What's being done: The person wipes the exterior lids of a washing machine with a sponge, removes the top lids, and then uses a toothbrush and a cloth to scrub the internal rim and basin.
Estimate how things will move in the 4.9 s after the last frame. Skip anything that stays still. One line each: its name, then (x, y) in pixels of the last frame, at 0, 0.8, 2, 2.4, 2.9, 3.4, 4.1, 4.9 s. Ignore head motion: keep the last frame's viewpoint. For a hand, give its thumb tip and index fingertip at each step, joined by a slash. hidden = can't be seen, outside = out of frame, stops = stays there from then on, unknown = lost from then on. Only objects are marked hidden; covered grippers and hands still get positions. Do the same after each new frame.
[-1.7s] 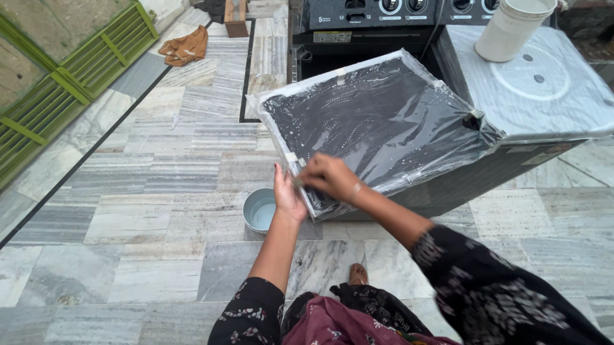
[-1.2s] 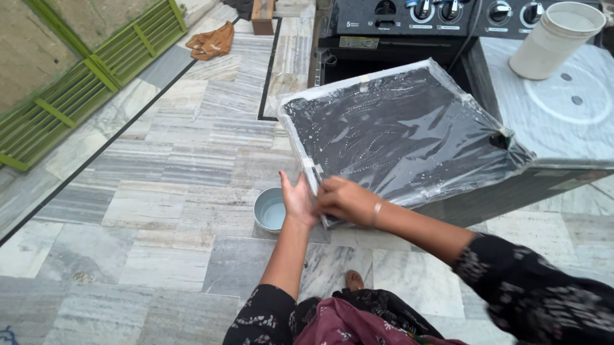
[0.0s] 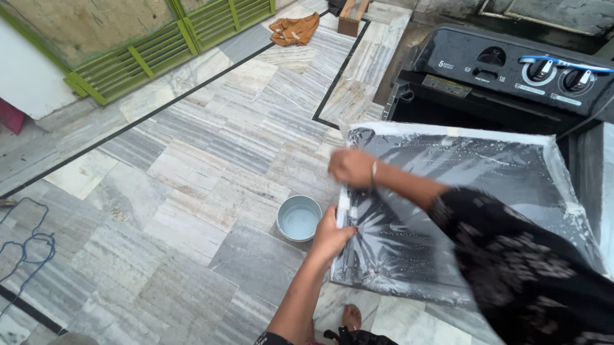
plastic-wrapped washing machine lid: (459, 211) (454, 211) (449, 215) (440, 214) (428, 188) (411, 170) (404, 159) (403, 156)
small green sponge: hidden hidden hidden hidden hidden (514, 273) (491, 230) (508, 249)
left hand: (352, 229)/(344, 209) (354, 224)/(343, 208) (350, 209)/(343, 203) (344, 195)/(339, 189) (349, 213)/(339, 203) (343, 208)/(334, 208) (340, 198)/(327, 198) (339, 197)/(325, 197)
right hand: (334, 168)/(335, 172) (442, 130)/(444, 115) (425, 284)/(429, 285) (482, 309)/(487, 305) (429, 281)/(427, 272) (501, 274)/(525, 251) (492, 238)/(497, 216) (512, 260)/(514, 237)

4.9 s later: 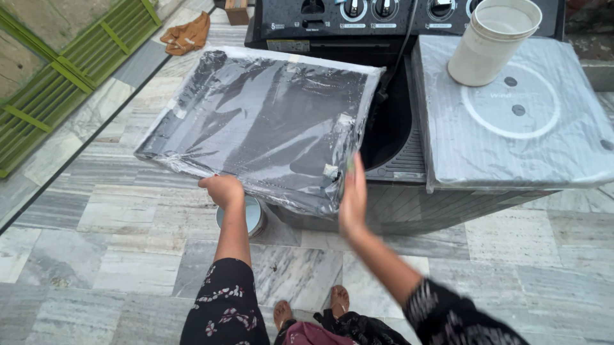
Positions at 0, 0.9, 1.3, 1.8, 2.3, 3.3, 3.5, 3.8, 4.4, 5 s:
plastic-wrapped washing machine lid: (267, 123) (272, 125) (272, 128) (271, 128) (273, 126) (276, 127) (273, 123) (271, 125) (274, 130) (297, 104)
small green sponge: (350, 167) (356, 148) (355, 147) (351, 148) (352, 146) (356, 129) (348, 109) (347, 112) (386, 110) (401, 32)
left hand: (221, 177)/(211, 181) (332, 176)/(330, 178) (225, 126)/(223, 122) (227, 155)/(226, 158) (75, 175)/(75, 184) (173, 170)/(158, 157) (283, 151)/(277, 134) (287, 157)/(277, 137) (304, 194)/(295, 172) (284, 159)/(293, 145)
right hand: (350, 173)/(356, 156) (353, 154)/(359, 135) (352, 155)/(357, 136) (350, 157)/(352, 138) (352, 156)/(354, 137) (355, 138)/(357, 120) (347, 111)/(346, 100) (352, 118)/(348, 113) (387, 112)/(390, 109) (395, 35)/(403, 36)

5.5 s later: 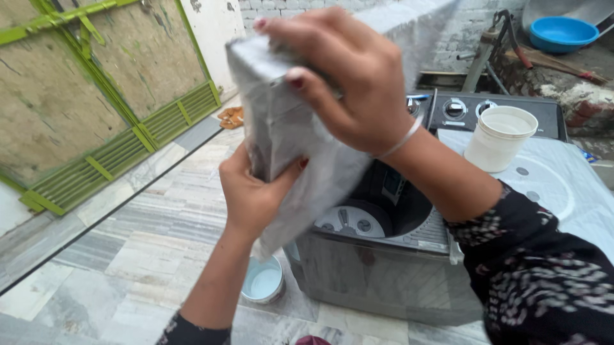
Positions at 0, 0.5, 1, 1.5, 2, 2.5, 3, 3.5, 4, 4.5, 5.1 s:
plastic-wrapped washing machine lid: (321, 144) (301, 128) (309, 202) (324, 218) (327, 210) (322, 220) (319, 214) (325, 220) (321, 215) (315, 212) (319, 210)
small green sponge: (278, 46) (319, 98) (361, 189) hidden hidden hidden hidden hidden hidden hidden hidden
left hand: (301, 161)/(285, 136) (251, 135)/(239, 115) (244, 201)/(245, 195) (250, 229)/(249, 229) (255, 238)/(255, 239) (247, 235)/(253, 246) (246, 241)/(251, 251) (251, 246)/(256, 256) (247, 250)/(254, 259) (249, 246)/(255, 256) (239, 253)/(254, 249)
right hand: (318, 61)/(293, 38) (325, 99)/(325, 68) (358, 186)/(363, 172) (377, 223)/(375, 204) (266, 235)/(256, 220) (370, 165)/(374, 167) (416, 206)/(418, 202) (388, 213)/(390, 193) (313, 281)/(300, 261) (321, 178)/(325, 162) (351, 235)/(342, 216)

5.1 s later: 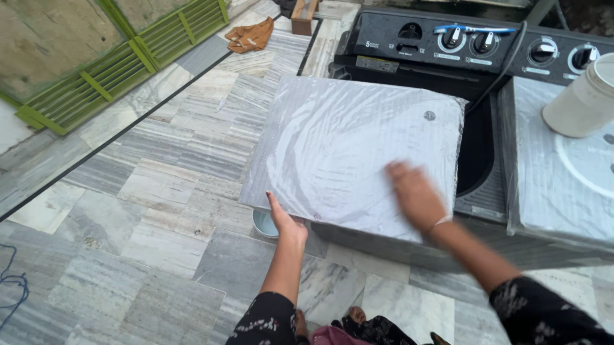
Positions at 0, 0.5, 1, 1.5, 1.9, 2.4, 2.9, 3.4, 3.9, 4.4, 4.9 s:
plastic-wrapped washing machine lid: (357, 153) (335, 156) (222, 164) (126, 176) (148, 210) (186, 253) (209, 214) (235, 142) (245, 159) (250, 165) (250, 164)
small green sponge: hidden hidden hidden (308, 228) (298, 174) (307, 147) (348, 101) (343, 81) (361, 78) (352, 69) (335, 65)
left hand: (267, 194)/(279, 189) (280, 190)/(284, 185) (178, 215)/(176, 206) (82, 228)/(75, 218) (149, 225)/(133, 222) (181, 256)/(174, 252) (210, 224)/(204, 219) (236, 176)/(231, 170) (264, 181)/(266, 181) (264, 197)/(269, 193) (267, 201)/(269, 195)
right hand: (398, 187)/(390, 165) (325, 229)/(338, 187) (283, 254)/(261, 228) (316, 233)/(306, 219) (305, 184)/(293, 170) (311, 139)/(309, 141) (350, 94)/(348, 102) (346, 72)/(345, 82) (356, 68)/(355, 72) (348, 64)/(346, 69) (336, 61)/(333, 67)

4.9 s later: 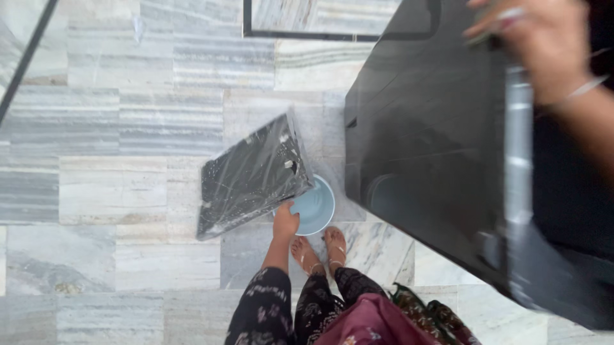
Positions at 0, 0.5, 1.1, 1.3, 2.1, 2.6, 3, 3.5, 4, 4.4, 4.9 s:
small green sponge: (485, 36) (398, 185) (472, 251) (471, 220) (468, 96) (473, 277) (540, 303) (590, 290) (529, 324) outside (569, 325)
left hand: (297, 215)/(293, 203) (360, 182)/(369, 167) (456, 180)/(431, 146) (473, 192)/(444, 158) (464, 197)/(448, 162) (466, 200)/(448, 166) (461, 212)/(450, 175) (458, 214)/(452, 181) (449, 212)/(442, 180) (447, 211)/(440, 182) (444, 206)/(434, 178)
right hand: (496, 29)/(470, 38) (404, 182)/(392, 166) (476, 270)/(477, 258) (467, 204)/(469, 196) (467, 108)/(469, 92) (490, 297)/(476, 279) (553, 314)/(553, 304) (610, 307)/(610, 293) (535, 339)/(531, 328) outside (584, 341)/(592, 338)

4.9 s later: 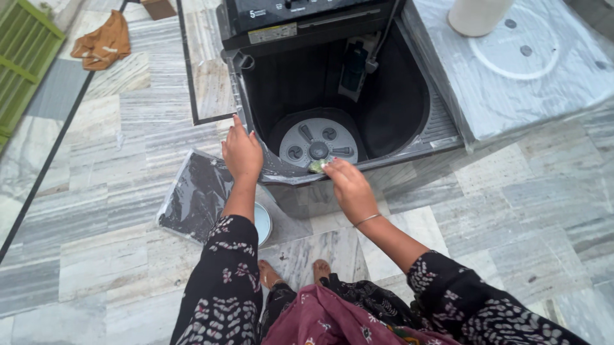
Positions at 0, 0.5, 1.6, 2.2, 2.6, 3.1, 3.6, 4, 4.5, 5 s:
small green sponge: (318, 167) (334, 164) (226, 95) (215, 51) (210, 53) (212, 44) (214, 34) (220, 25) (229, 13) (238, 1)
left hand: (252, 134)/(233, 116) (253, 132)/(235, 115) (220, 119)/(241, 114) (238, 114)/(244, 113) (252, 114)/(229, 94) (252, 109)/(244, 103) (256, 114)/(233, 96) (257, 113)/(233, 95) (255, 112)/(232, 95) (254, 111)/(228, 89)
right hand: (339, 179)/(331, 169) (353, 181)/(342, 165) (228, 112)/(226, 102) (225, 62)/(220, 59) (218, 68)/(213, 57) (222, 78)/(224, 77) (218, 41)/(220, 39) (230, 24)/(231, 25) (229, 40)/(235, 36) (246, 12)/outside

